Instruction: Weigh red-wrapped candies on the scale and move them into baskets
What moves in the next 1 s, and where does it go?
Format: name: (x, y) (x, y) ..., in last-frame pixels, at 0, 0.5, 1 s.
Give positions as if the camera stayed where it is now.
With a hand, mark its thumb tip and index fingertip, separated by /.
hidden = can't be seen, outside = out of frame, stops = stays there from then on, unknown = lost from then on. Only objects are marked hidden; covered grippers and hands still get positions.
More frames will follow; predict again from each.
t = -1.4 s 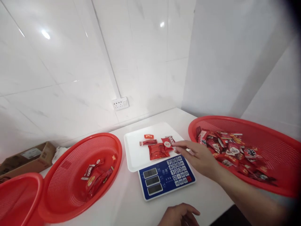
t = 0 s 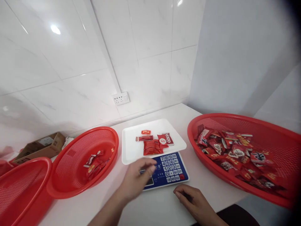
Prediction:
left hand: (154, 166)/(156, 165) (160, 158)/(159, 148) (176, 153)/(173, 140)

